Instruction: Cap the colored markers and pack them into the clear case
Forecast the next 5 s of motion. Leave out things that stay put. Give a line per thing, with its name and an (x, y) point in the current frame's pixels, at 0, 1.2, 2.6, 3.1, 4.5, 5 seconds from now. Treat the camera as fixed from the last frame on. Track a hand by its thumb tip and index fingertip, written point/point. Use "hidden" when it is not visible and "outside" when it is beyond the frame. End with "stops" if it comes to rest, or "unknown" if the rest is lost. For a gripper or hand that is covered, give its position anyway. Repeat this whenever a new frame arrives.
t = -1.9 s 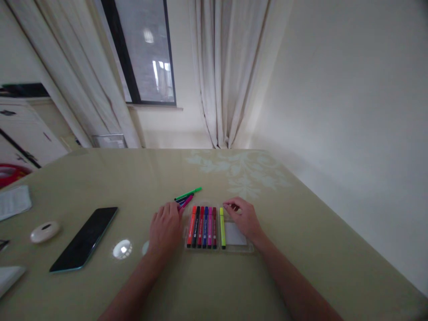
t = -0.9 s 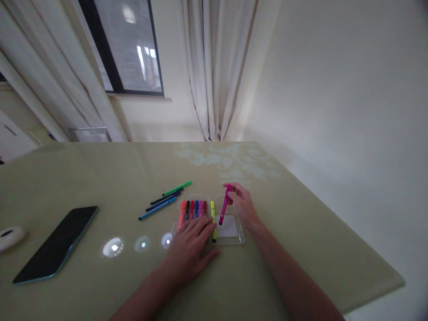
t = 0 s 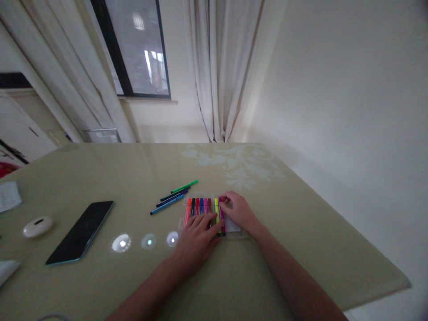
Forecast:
light blue marker: (167, 205) (177, 200) (228, 215) (225, 215) (222, 216) (219, 217)
left hand: (217, 238)/(225, 224) (174, 202)/(172, 204) (214, 236)/(214, 213) (213, 234)/(214, 214) (213, 237)/(228, 227) (175, 200)/(178, 198)
right hand: (221, 204)/(218, 200) (226, 194)/(222, 193) (225, 191)/(221, 191) (221, 196)/(220, 192) (221, 203)/(218, 204) (220, 199)/(219, 202)

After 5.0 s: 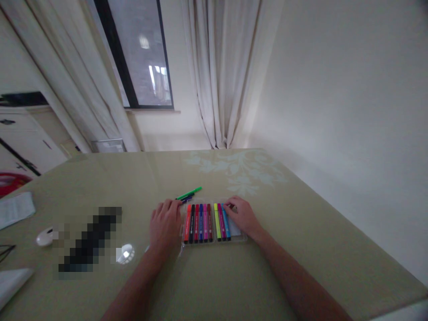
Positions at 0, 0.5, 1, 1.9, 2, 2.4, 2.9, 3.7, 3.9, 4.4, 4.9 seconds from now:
clear plastic marker case: (214, 223) (214, 223) (214, 223) (209, 223) stops
dark purple marker: (186, 201) (179, 204) (211, 213) (230, 213) (227, 215) (224, 219) stops
left hand: (179, 207)/(182, 205) (172, 208)/(169, 210) (208, 220)/(207, 220) (222, 245)/(220, 224) (221, 244)/(219, 224) (220, 243)/(221, 221) (219, 243)/(226, 227) stops
right hand: (224, 205)/(223, 209) (224, 205)/(223, 209) (219, 204)/(217, 207) (229, 196)/(226, 194) (226, 198)/(224, 196) (223, 203)/(221, 200) (222, 211)/(218, 207) (221, 210)/(217, 210) stops

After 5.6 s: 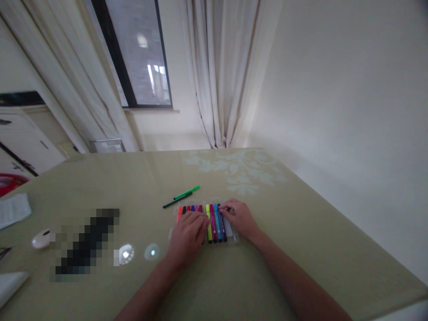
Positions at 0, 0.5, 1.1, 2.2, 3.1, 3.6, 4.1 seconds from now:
dark green marker: (178, 200) (177, 198) (219, 207) (225, 224) stops
bright green marker: (187, 193) (187, 193) (187, 193) (187, 193) (187, 193) (170, 197) (218, 206)
left hand: (207, 221)/(209, 223) (164, 202)/(165, 203) (207, 225)/(211, 226) (220, 247)/(227, 233) (179, 204)/(181, 201) (161, 206)/(162, 205) (207, 225)/(212, 219)
right hand: (221, 210)/(218, 210) (225, 202)/(222, 203) (227, 195)/(222, 194) (221, 209)/(219, 206) (222, 209)/(221, 212) (222, 209)/(222, 211) (225, 195)/(222, 205)

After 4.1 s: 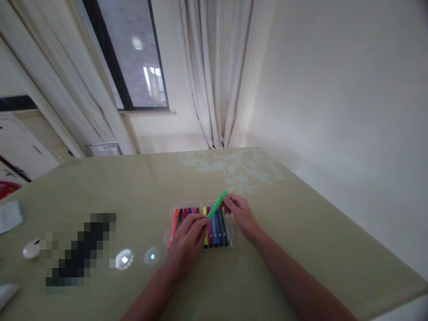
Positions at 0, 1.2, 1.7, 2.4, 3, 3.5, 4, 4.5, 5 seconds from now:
clear plastic marker case: (202, 227) (202, 227) (201, 228) (201, 213) stops
bright green marker: (216, 207) (229, 228) (228, 225) (204, 211) (210, 218) stops
left hand: (206, 227)/(211, 221) (218, 247)/(231, 237) (181, 211)/(176, 216) (210, 225)/(202, 201) (207, 227)/(208, 208) stops
right hand: (223, 196)/(220, 206) (226, 211)/(224, 211) (231, 205)/(229, 203) (209, 219)/(204, 204) (216, 223)/(202, 217) (212, 227)/(200, 221) stops

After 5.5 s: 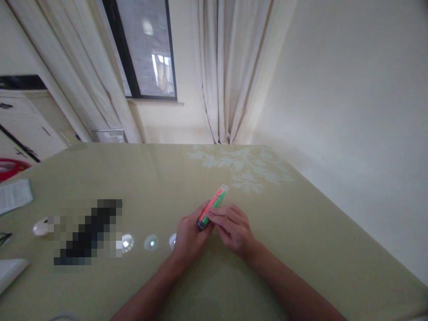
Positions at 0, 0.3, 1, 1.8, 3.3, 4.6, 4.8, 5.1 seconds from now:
bright green marker: (214, 210) (216, 209) (216, 214) (217, 214) (216, 216) (219, 218) stops

